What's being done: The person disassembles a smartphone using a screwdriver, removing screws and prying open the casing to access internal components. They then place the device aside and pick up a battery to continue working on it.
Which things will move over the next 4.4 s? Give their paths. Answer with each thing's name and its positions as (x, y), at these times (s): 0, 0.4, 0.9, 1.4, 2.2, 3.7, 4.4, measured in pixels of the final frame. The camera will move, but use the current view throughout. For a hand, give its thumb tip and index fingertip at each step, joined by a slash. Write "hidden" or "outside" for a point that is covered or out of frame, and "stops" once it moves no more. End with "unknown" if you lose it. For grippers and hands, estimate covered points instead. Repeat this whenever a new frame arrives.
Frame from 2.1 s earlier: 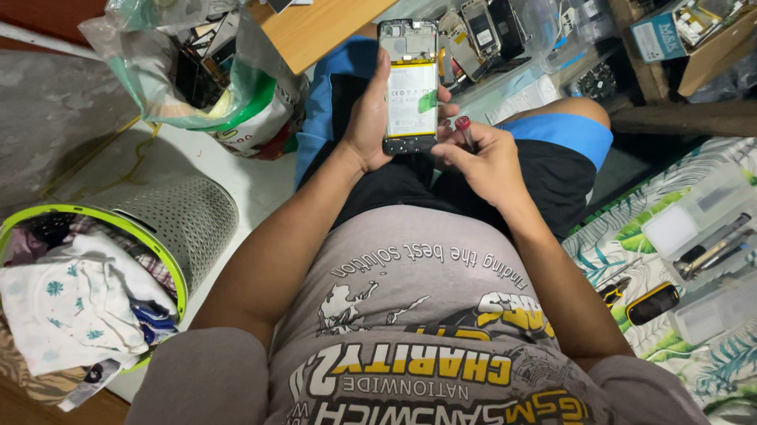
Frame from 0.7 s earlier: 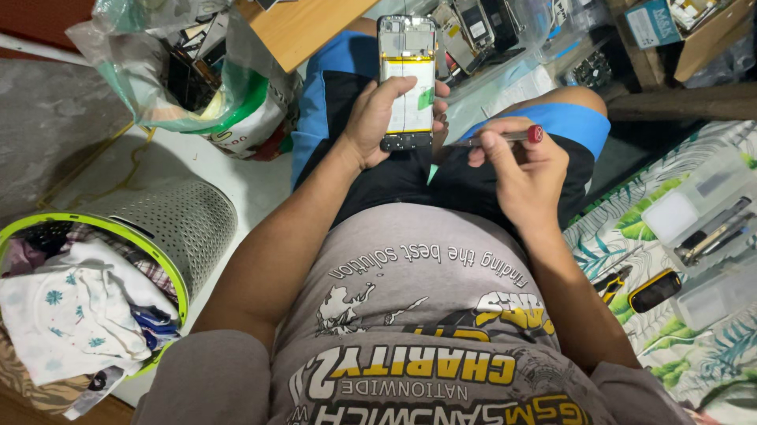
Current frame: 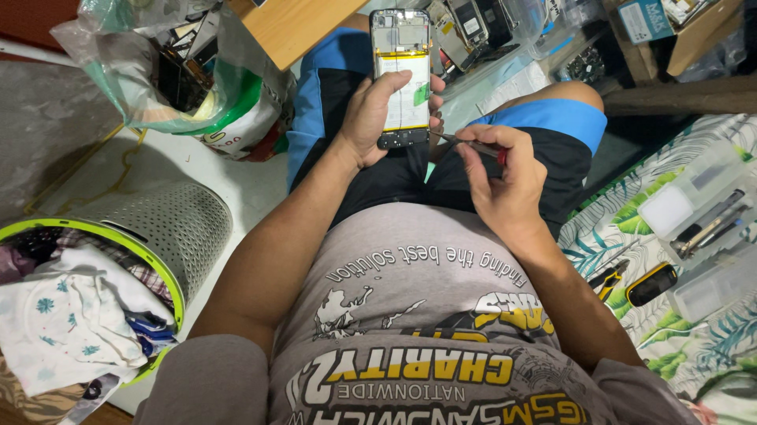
opened smartphone with exposed battery: (401, 78) (402, 78) (404, 83) (403, 78) (401, 77) (400, 67) (401, 62)
precision screwdriver with red cap: (473, 145) (449, 142) (442, 144) (447, 143) (452, 135) (467, 127) (458, 128)
left hand: (405, 70)/(432, 63) (407, 73)/(432, 69) (407, 76)/(432, 69) (405, 73)/(431, 70) (402, 70)/(430, 64) (364, 42)/(425, 42) (364, 39)/(429, 48)
right hand: (463, 145)/(485, 132) (456, 154)/(455, 150) (450, 157)/(450, 151) (453, 162)/(447, 152) (446, 142)/(450, 132) (463, 134)/(464, 119) (461, 139)/(467, 129)

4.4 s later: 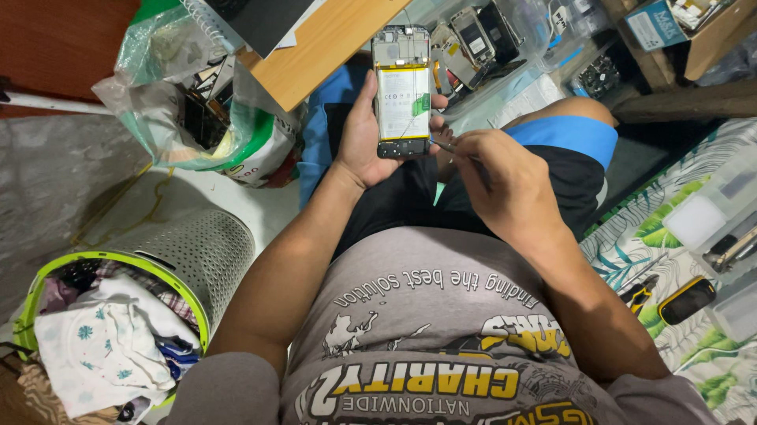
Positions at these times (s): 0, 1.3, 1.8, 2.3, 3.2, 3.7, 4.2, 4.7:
precision screwdriver with red cap: (455, 150) (492, 82) hidden hidden (434, 147) (435, 141) (417, 140) (419, 140)
right hand: (459, 160)/(463, 150) (467, 77)/(477, 71) unknown

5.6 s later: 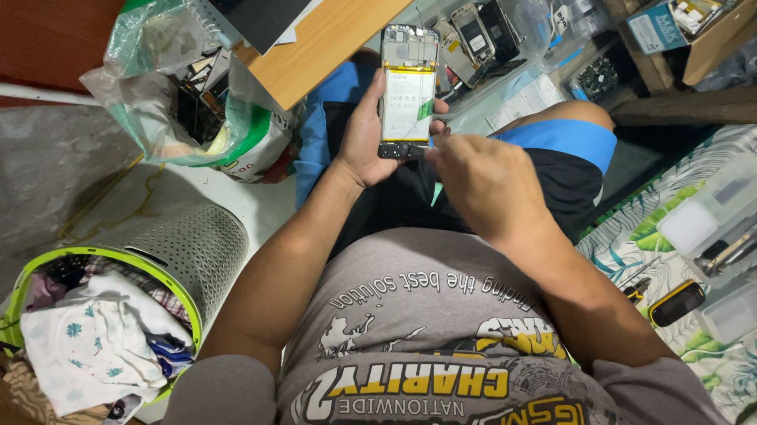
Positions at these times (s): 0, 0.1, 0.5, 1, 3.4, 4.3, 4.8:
precision screwdriver with red cap: (426, 148) (426, 149) (427, 150) (417, 147) hidden (436, 167) (434, 166)
right hand: (438, 163)/(442, 159) (440, 166)/(430, 156) (430, 161)/(430, 148) (427, 165)/(421, 147) unknown

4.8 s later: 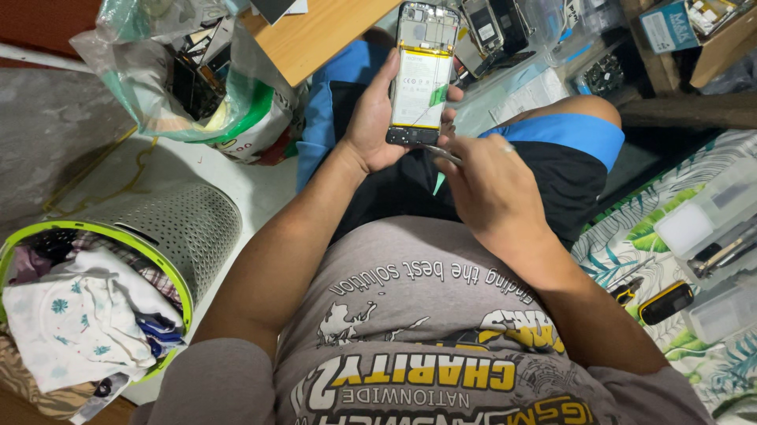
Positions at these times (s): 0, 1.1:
right hand: (443, 164)/(452, 154) (439, 160)/(436, 141)

